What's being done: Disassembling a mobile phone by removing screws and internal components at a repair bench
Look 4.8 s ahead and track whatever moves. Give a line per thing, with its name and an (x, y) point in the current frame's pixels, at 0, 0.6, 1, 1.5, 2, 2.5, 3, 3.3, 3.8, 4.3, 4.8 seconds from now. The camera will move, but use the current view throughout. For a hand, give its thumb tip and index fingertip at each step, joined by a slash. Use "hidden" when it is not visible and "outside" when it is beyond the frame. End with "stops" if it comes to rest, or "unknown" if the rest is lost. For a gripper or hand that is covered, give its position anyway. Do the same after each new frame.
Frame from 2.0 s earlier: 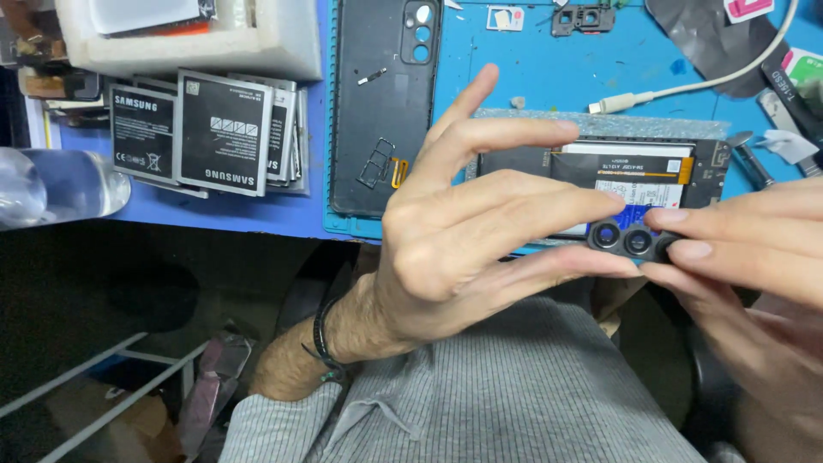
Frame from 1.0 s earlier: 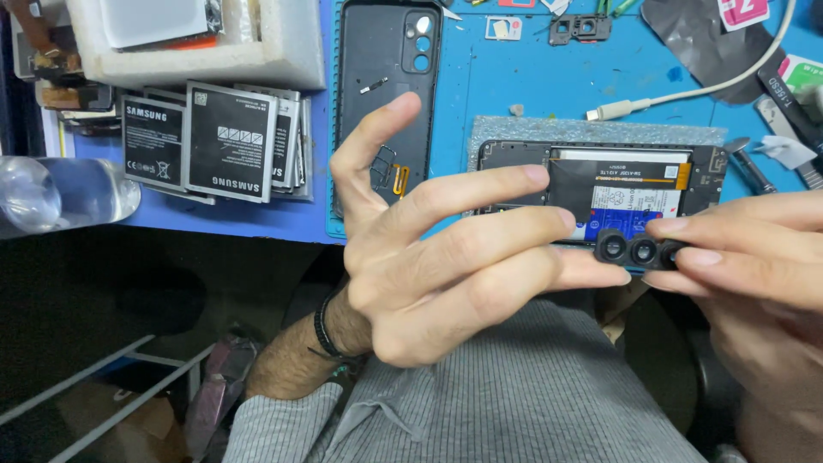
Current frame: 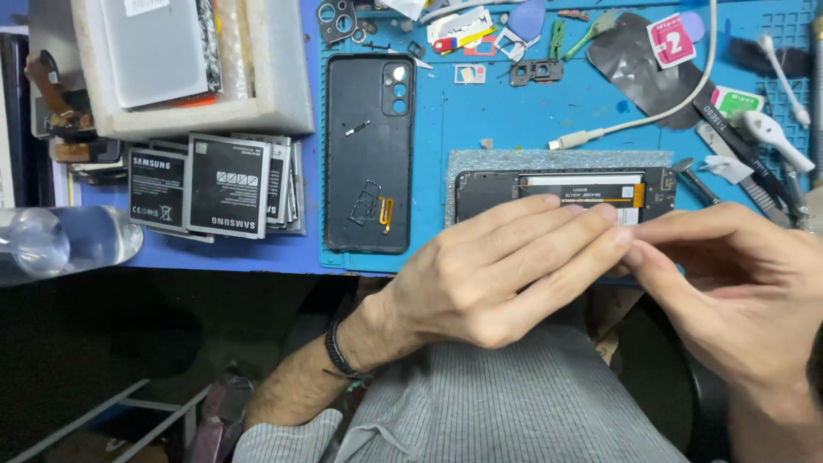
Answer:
black triple camera lens cover: (595, 249) (592, 235) (585, 227) stops
left hand: (583, 269)/(614, 238) (594, 261)/(600, 217) (481, 269)/(484, 249) (315, 258)/(307, 229) outside outside outside outside outside outside outside
right hand: (618, 245)/(633, 230) (606, 257)/(613, 224) (603, 262)/(601, 216) (674, 218)/(679, 176) outside outside outside outside outside outside outside/(794, 158)

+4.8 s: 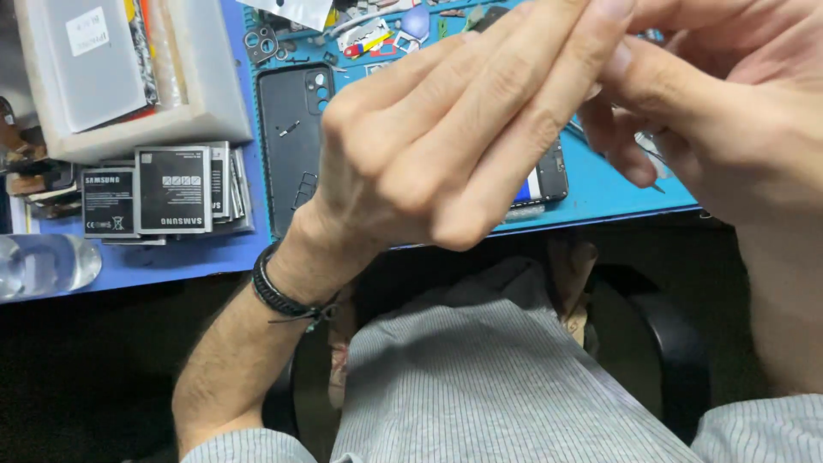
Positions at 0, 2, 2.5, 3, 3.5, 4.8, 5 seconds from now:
black tweezers: hidden hidden (581, 241) (560, 242) (551, 236) (542, 171) (542, 171)
small white cotton wad: hidden hidden (466, 222) (471, 214) (491, 227) (490, 182) (491, 182)
left hand: (569, 84)/(607, 9) (430, 246)/(402, 236) (490, 224)/(452, 233) (481, 215)/(471, 217) (493, 195)/(464, 211) (465, 163)/(481, 94) (462, 162)/(467, 85)

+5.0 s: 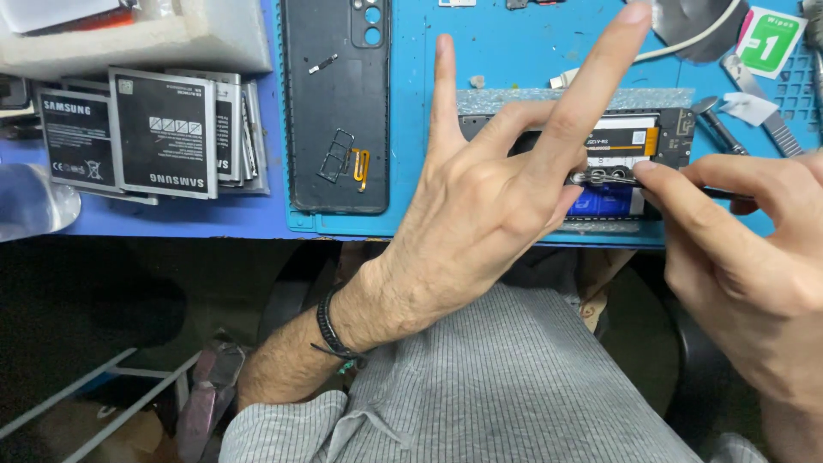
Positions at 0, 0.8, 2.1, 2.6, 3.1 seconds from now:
left hand: (552, 148)/(626, 56) (564, 155)/(623, 52) (559, 184)/(617, 52) (551, 179)/(616, 61) (557, 178)/(614, 63)
right hand: (678, 177)/(645, 165) (666, 181)/(637, 168) (695, 188)/(662, 177) stops

